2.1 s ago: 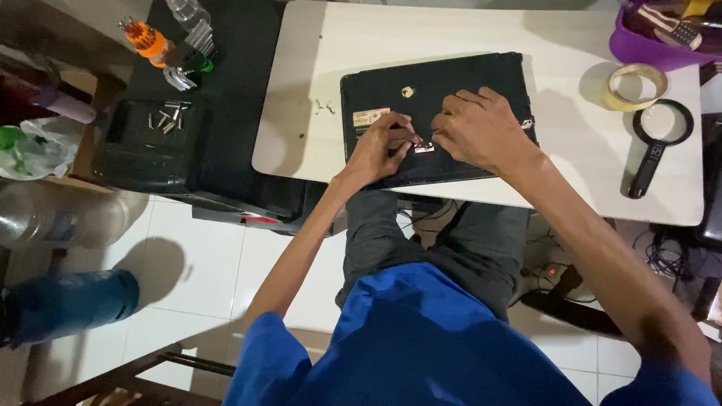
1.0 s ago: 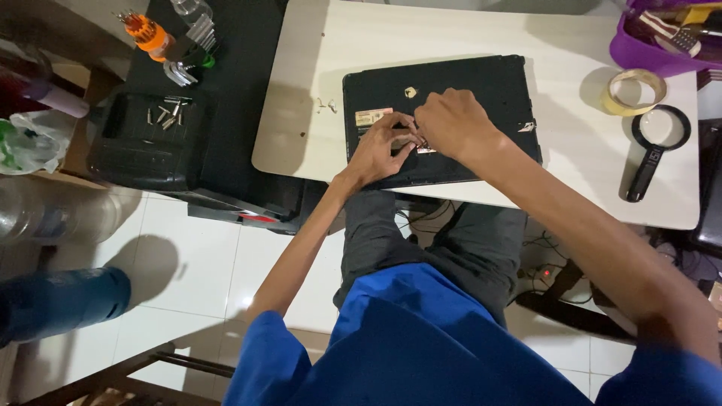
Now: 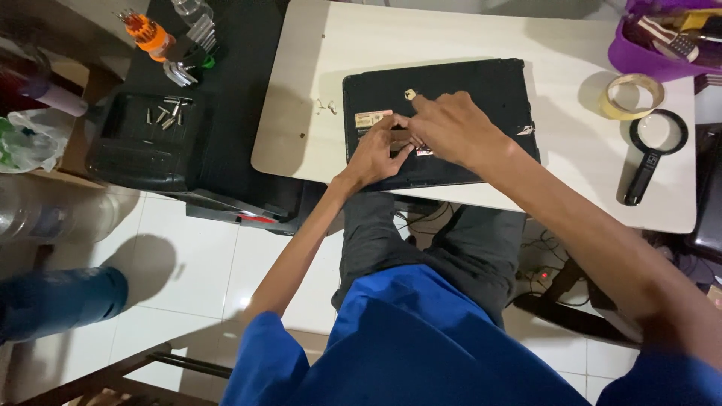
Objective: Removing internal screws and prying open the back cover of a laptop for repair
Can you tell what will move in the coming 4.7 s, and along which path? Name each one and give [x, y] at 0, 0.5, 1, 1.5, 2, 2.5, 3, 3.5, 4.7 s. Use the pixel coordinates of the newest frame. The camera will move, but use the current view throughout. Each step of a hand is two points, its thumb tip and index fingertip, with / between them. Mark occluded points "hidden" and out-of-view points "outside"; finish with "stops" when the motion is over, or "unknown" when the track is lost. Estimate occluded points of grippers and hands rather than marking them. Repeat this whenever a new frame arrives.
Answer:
small precision screwdriver: hidden hidden [442, 136] [490, 157] [489, 157] [487, 158] [485, 158] [471, 124] [474, 125]
left hand: [412, 148]/[413, 145] [411, 149]/[412, 146] [409, 142]/[420, 129] [402, 112]/[414, 95] [398, 110]/[409, 99] [414, 91]/[416, 90] [413, 88]/[410, 93] [411, 82]/[411, 84] [411, 87]/[407, 87]
right hand: [425, 136]/[432, 137] [423, 133]/[426, 132] [450, 140]/[445, 132] [488, 158]/[484, 148] [485, 160]/[484, 151] [485, 163]/[483, 155] [485, 163]/[483, 157] [472, 130]/[471, 118] [476, 130]/[474, 120]

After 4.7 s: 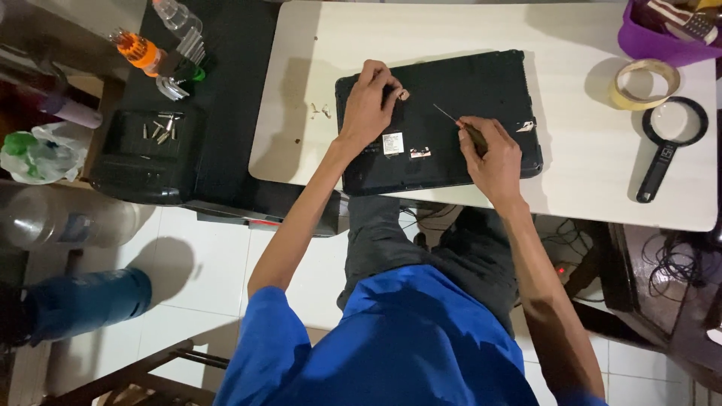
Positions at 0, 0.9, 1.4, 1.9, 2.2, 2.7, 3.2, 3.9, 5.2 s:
small beige sticker scrap: [404, 95] [405, 94] [405, 93] [405, 94] [405, 94] [405, 94] [393, 92] [373, 88] [307, 110]
left hand: [398, 88]/[395, 89] [406, 94]/[411, 70] [405, 91]/[411, 65] [406, 91]/[413, 58] [403, 93]/[418, 75] [406, 96]/[409, 95] [406, 92]/[405, 98] [368, 89]/[368, 87] [305, 109]/[304, 108]

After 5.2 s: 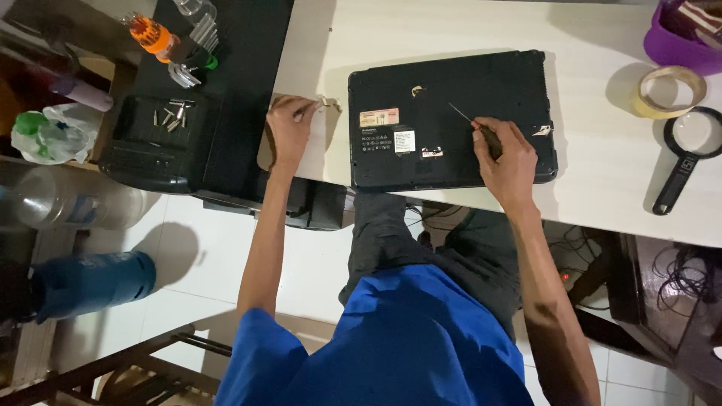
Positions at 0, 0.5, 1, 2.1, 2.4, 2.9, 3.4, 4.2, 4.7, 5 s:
small precision screwdriver: [477, 126] [476, 126] [473, 125] [423, 65] [420, 66] [420, 64] [421, 62] [410, 68] [414, 69] [417, 70]
left hand: [316, 103]/[315, 101] [299, 101]/[310, 93] [328, 101]/[332, 91] [417, 82]/[421, 79] [416, 83]/[418, 77] [415, 82]/[420, 77] [415, 80]/[416, 79] [417, 84]/[416, 81] [418, 85]/[416, 85] [416, 83]/[411, 89]
right hand: [476, 133]/[476, 121] [477, 133]/[475, 121] [476, 132]/[473, 119] [410, 61]/[424, 61] [407, 60]/[421, 59] [406, 57]/[422, 59] [407, 57]/[428, 51] [415, 61]/[431, 62] [423, 66]/[438, 74] [402, 78]/[409, 44]

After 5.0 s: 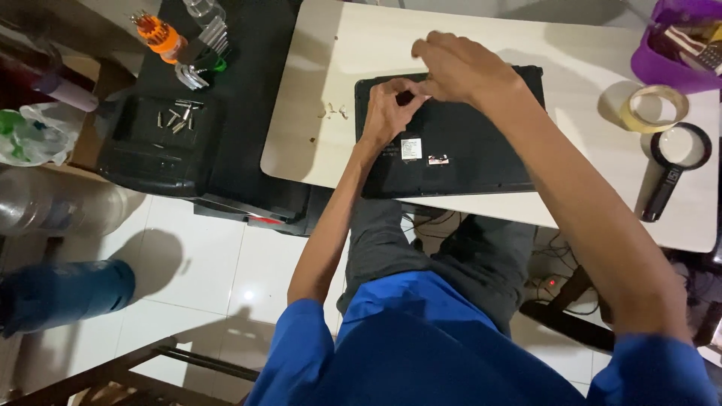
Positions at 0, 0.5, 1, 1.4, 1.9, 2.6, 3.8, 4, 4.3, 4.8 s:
right hand: [413, 87]/[420, 55] [445, 82]/[434, 81] [433, 86]/[432, 79] [438, 80]/[449, 85] [429, 73]/[452, 75] [433, 77]/[456, 81] [437, 88]/[426, 79] [423, 75]/[455, 82] [435, 89]/[427, 82] [418, 91]/[446, 78]

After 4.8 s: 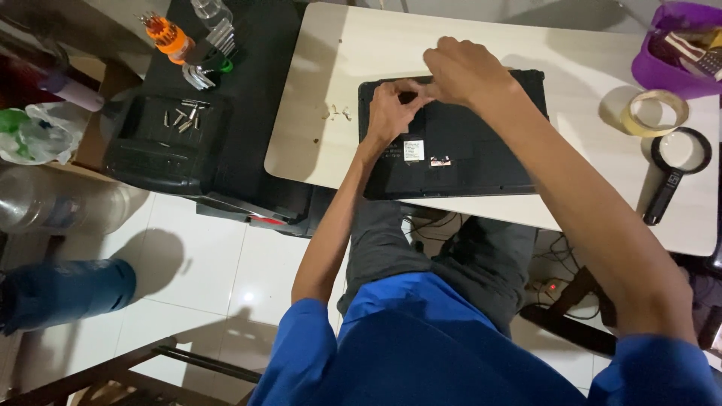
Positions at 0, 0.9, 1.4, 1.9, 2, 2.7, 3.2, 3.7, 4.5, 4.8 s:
laptop back cover panel: [464, 117] [464, 117] [464, 117] [464, 117] [464, 117] [464, 117] [464, 117] [494, 109] [491, 110] [488, 107]
small precision screwdriver: hidden hidden hidden hidden hidden hidden [510, 111] [508, 123] [536, 122] [563, 118]
left hand: [433, 93]/[427, 98] [434, 95]/[424, 98] [437, 95]/[422, 101] [436, 95]/[426, 96] [433, 96]/[427, 96] [415, 83]/[417, 81] [427, 128]/[422, 120] [423, 124]/[428, 122] [434, 122]/[428, 119] [426, 118]/[423, 115]
right hand: [422, 92]/[450, 79] [423, 90]/[445, 74] [427, 84]/[447, 83] [443, 84]/[453, 84] [431, 87]/[446, 86] [457, 92]/[445, 85] [503, 109]/[501, 110] [505, 119]/[499, 124] [525, 121]/[520, 137] [547, 119]/[542, 138]

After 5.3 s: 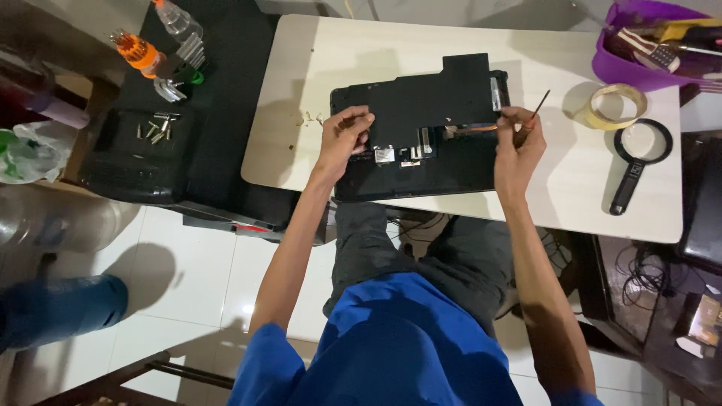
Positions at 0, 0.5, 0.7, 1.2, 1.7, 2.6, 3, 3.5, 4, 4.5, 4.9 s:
black laptop: [422, 147] [422, 147] [422, 147] [422, 147] [422, 147] [427, 130] [425, 130] [426, 129] [423, 132] [423, 133] [415, 135]
laptop back cover panel: [429, 101] [451, 118] [476, 127] [532, 137] [596, 119] [585, 129] [582, 152] [559, 151] stops
small precision screwdriver: [529, 121] [500, 168] [525, 183] [601, 201] [661, 193] [664, 166] [669, 183] [628, 184] [590, 184] [532, 175] [518, 193]
left hand: [372, 117]/[373, 112] [394, 123]/[389, 115] [417, 121]/[414, 115] [435, 132]/[443, 125] [414, 157]/[423, 147] [373, 158]/[373, 142] [354, 153]/[352, 137] [355, 156]/[354, 139] [361, 167]/[354, 143] [350, 159]/[336, 134] [336, 151]/[325, 127]
right hand: [505, 117]/[503, 113] [504, 149]/[494, 143] [534, 159]/[523, 156] [586, 177]/[588, 174] [632, 173]/[634, 177] [642, 156]/[632, 166] [638, 176]/[635, 177] [607, 176]/[609, 189] [584, 165]/[577, 168] [522, 169]/[523, 176] [505, 185]/[510, 190]

